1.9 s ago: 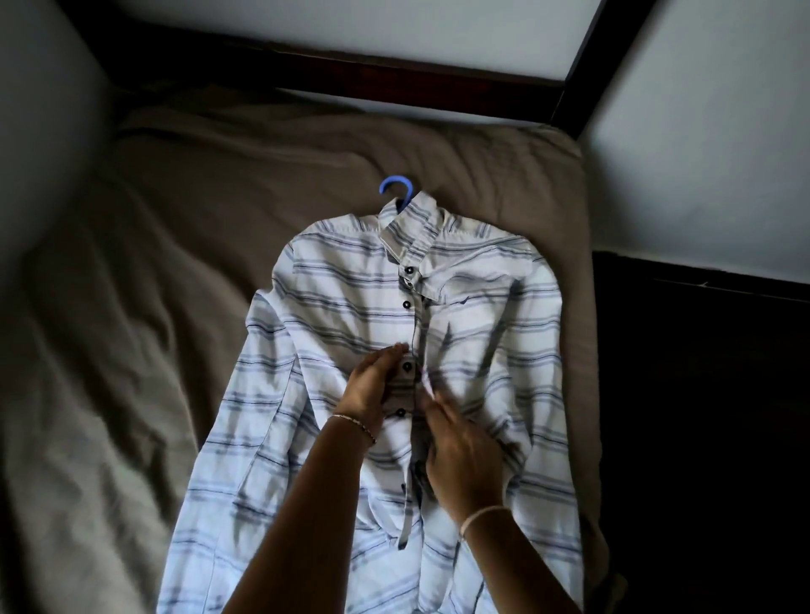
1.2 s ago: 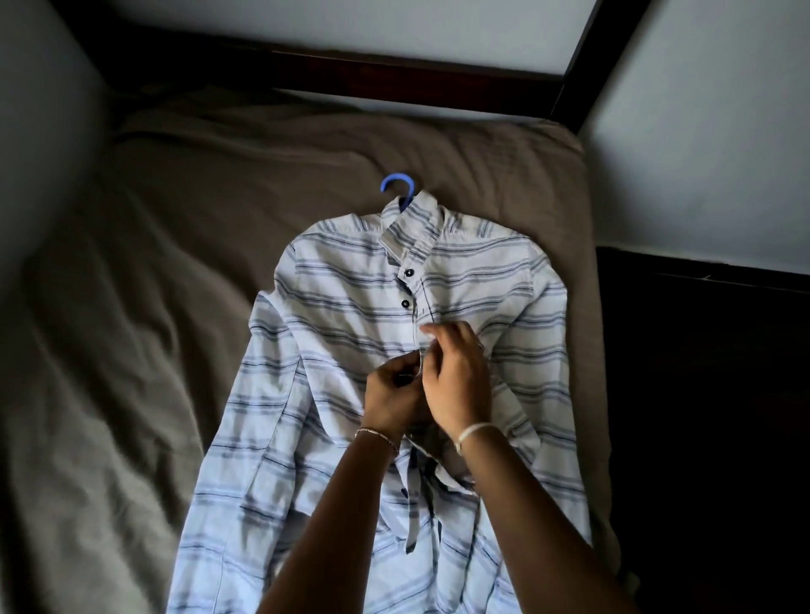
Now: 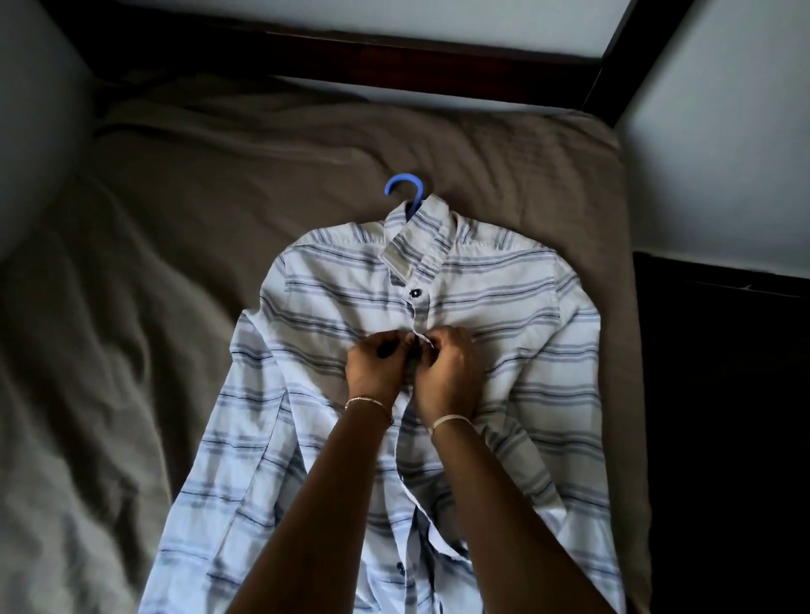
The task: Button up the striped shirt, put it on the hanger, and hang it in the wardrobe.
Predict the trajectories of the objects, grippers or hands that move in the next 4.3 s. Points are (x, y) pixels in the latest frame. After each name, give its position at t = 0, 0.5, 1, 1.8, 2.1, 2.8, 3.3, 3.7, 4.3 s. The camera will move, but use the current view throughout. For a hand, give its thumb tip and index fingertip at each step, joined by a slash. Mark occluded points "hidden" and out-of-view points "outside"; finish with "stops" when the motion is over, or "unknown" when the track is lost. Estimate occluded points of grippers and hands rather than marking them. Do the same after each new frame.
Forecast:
white shirt with blue stripes: (408, 430) (409, 433) (407, 432) (406, 437) (407, 444) (417, 445) (413, 449) (411, 451) (407, 454)
left hand: (418, 337)/(415, 340) (417, 346)/(413, 346) (412, 348)/(413, 347) (406, 349)/(410, 346) (407, 395)/(405, 379) (433, 396)/(421, 395) (421, 416)/(408, 413) (414, 422)/(408, 415) (404, 411)/(409, 417)
right hand: (427, 340)/(425, 336) (423, 350)/(425, 343) (422, 345)/(421, 343) (416, 350)/(420, 343) (403, 414)/(422, 383) (454, 385)/(445, 393) (429, 413)/(431, 409) (424, 421)/(421, 411) (412, 419)/(414, 418)

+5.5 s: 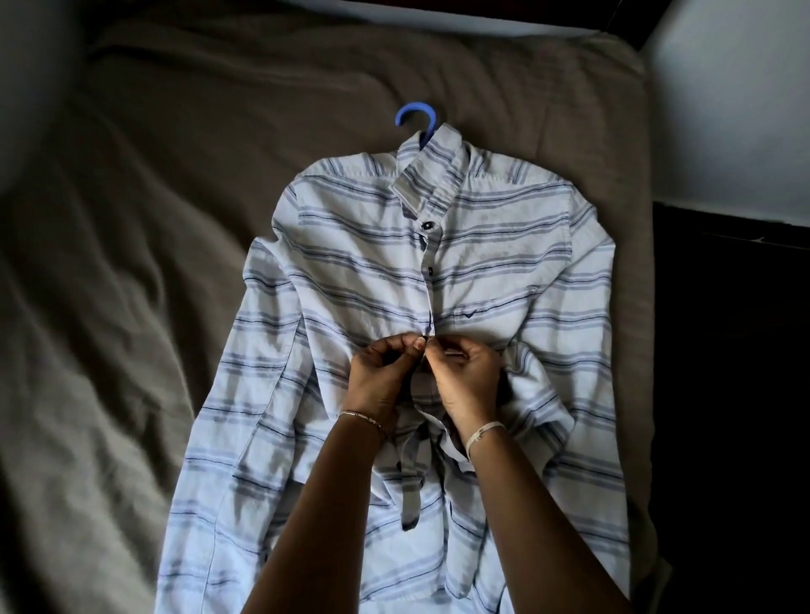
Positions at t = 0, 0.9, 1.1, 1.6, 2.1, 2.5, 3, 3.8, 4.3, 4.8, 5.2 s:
left hand: (425, 346)/(424, 343) (420, 345)/(420, 345) (426, 343)/(423, 345) (417, 344)/(421, 345) (413, 352)/(415, 347) (418, 410)/(417, 392) (414, 418)/(411, 407) (420, 424)/(423, 423) (414, 415)/(415, 419) (415, 412)/(413, 412) (410, 409)/(414, 410)
right hand: (428, 342)/(426, 344) (425, 346)/(427, 339) (423, 352)/(427, 341) (427, 344)/(430, 343) (437, 341)/(434, 338) (430, 439)/(435, 402) (431, 424)/(423, 415) (435, 429)/(432, 419) (423, 416)/(424, 412) (422, 417)/(425, 418) (418, 412)/(419, 418)

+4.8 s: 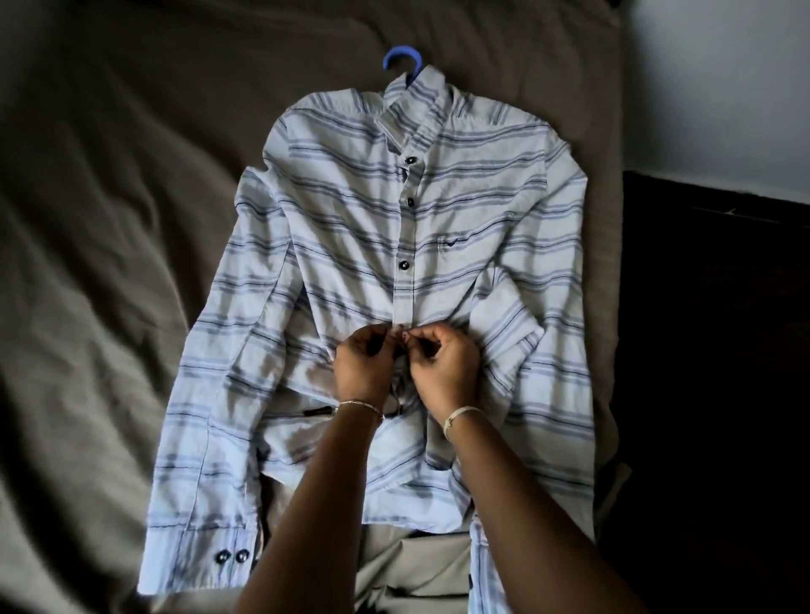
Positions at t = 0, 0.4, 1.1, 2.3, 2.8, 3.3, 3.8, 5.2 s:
white shirt with blue stripes: (400, 310) (399, 307) (402, 309) (402, 319) (401, 327) (396, 342) (383, 346) (387, 359)
left hand: (398, 332)/(397, 333) (394, 331)/(397, 330) (399, 326)/(404, 340) (389, 373)/(385, 359) (351, 461)/(344, 455) (348, 481)/(351, 466) (335, 554)/(309, 553) (378, 532)/(392, 521)
right hand: (405, 336)/(407, 336) (401, 332)/(402, 335) (410, 341)/(414, 337) (413, 362)/(419, 351) (440, 476)/(446, 440) (430, 539)/(430, 548) outside (415, 565)/(462, 484)

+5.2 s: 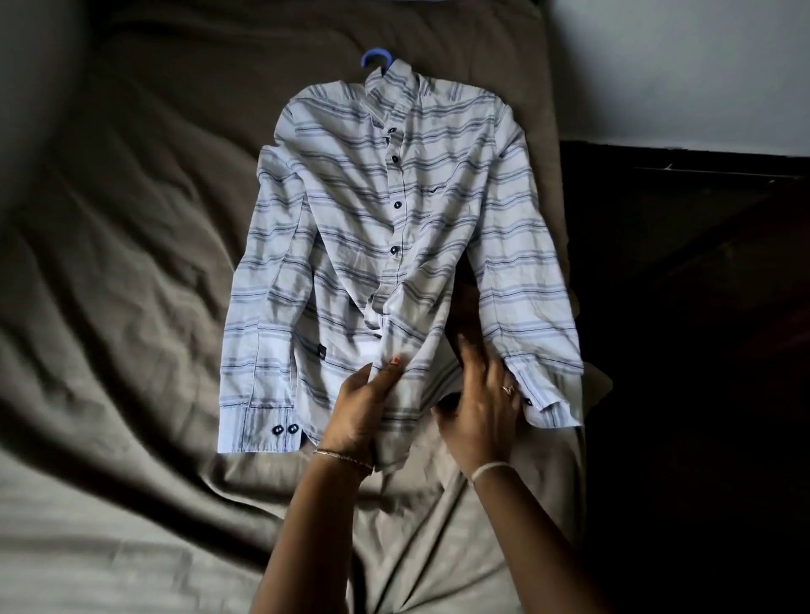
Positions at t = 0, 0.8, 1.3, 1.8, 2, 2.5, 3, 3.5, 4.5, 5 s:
left hand: (404, 362)/(412, 364) (435, 393)/(420, 397) (467, 367)/(437, 363) (435, 378)/(418, 402) (431, 399)/(404, 407) (418, 390)/(414, 422) (398, 393)/(411, 381) (381, 308)/(389, 284) (400, 311)/(390, 309) (402, 328)/(401, 324)
right hand: (434, 414)/(461, 346) (499, 426)/(501, 449) (469, 421)/(474, 383) (512, 432)/(527, 395) (516, 433)/(526, 392) (527, 435)/(529, 415) (510, 435)/(520, 395) (424, 324)/(410, 295) (413, 316)/(416, 309) (411, 321)/(411, 319)

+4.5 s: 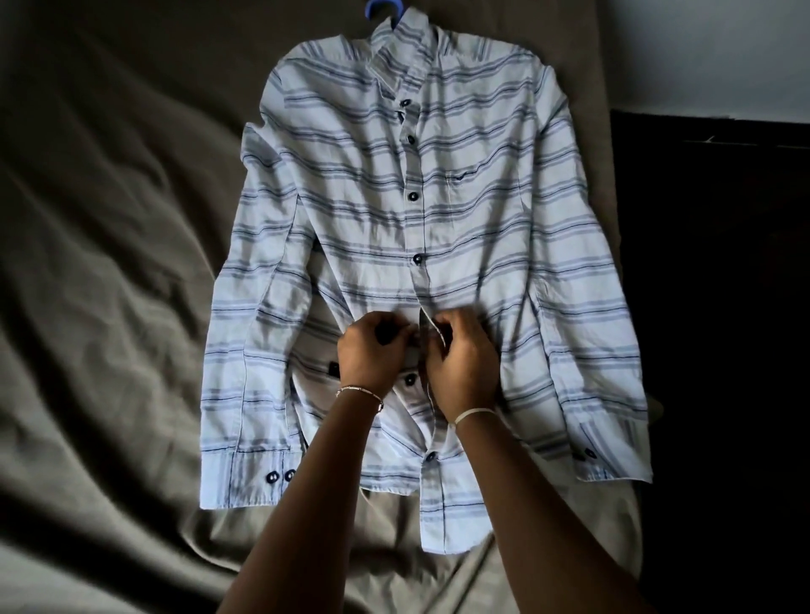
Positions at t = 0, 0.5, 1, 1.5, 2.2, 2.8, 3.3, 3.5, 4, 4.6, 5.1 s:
left hand: (417, 326)/(405, 322) (419, 345)/(418, 339) (418, 341)/(419, 337) (411, 333)/(412, 337) (417, 339)/(417, 340) (407, 347)/(403, 345) (402, 481)/(399, 445) (373, 487)/(389, 459) (353, 529)/(367, 522) (393, 405)/(394, 397) (407, 404)/(404, 393)
right hand: (433, 333)/(436, 324) (430, 337)/(430, 334) (427, 340)/(427, 336) (420, 340)/(423, 333) (426, 336)/(426, 336) (432, 341)/(432, 335) (420, 451)/(423, 419) (422, 437)/(423, 419) (417, 461)/(400, 434) (404, 416)/(431, 406) (436, 420)/(435, 416)

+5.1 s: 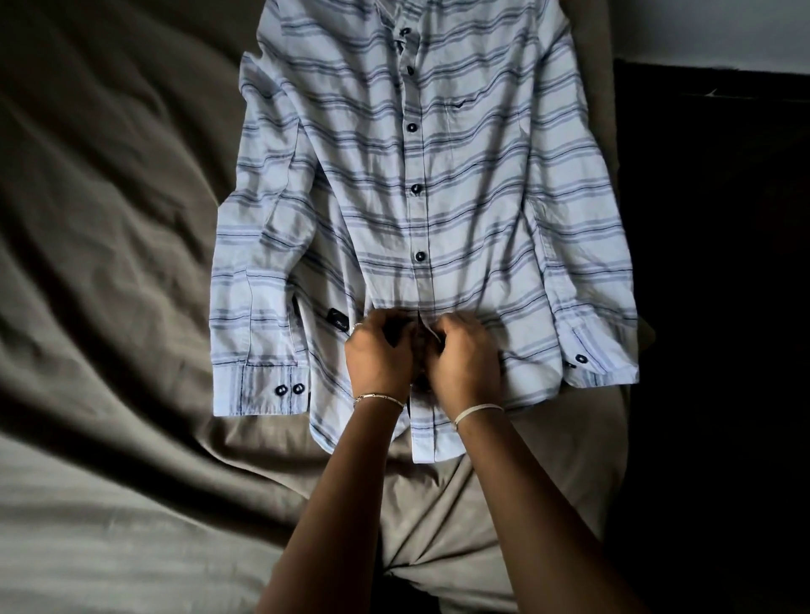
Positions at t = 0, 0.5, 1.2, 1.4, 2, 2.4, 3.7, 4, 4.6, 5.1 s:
left hand: (409, 325)/(406, 315) (424, 328)/(425, 327) (428, 327)/(430, 330) (428, 325)/(429, 331) (414, 334)/(414, 329) (422, 333)/(420, 329) (419, 324)/(419, 331) (412, 329)/(414, 334) (418, 330)/(415, 332) (385, 407)/(389, 391)
right hand: (437, 341)/(436, 337) (440, 344)/(432, 328) (444, 332)/(439, 319) (440, 342)/(435, 323) (428, 328)/(427, 327) (440, 327)/(437, 326) (421, 335)/(421, 325) (427, 325)/(424, 325) (432, 329)/(433, 326) (403, 409)/(416, 400)

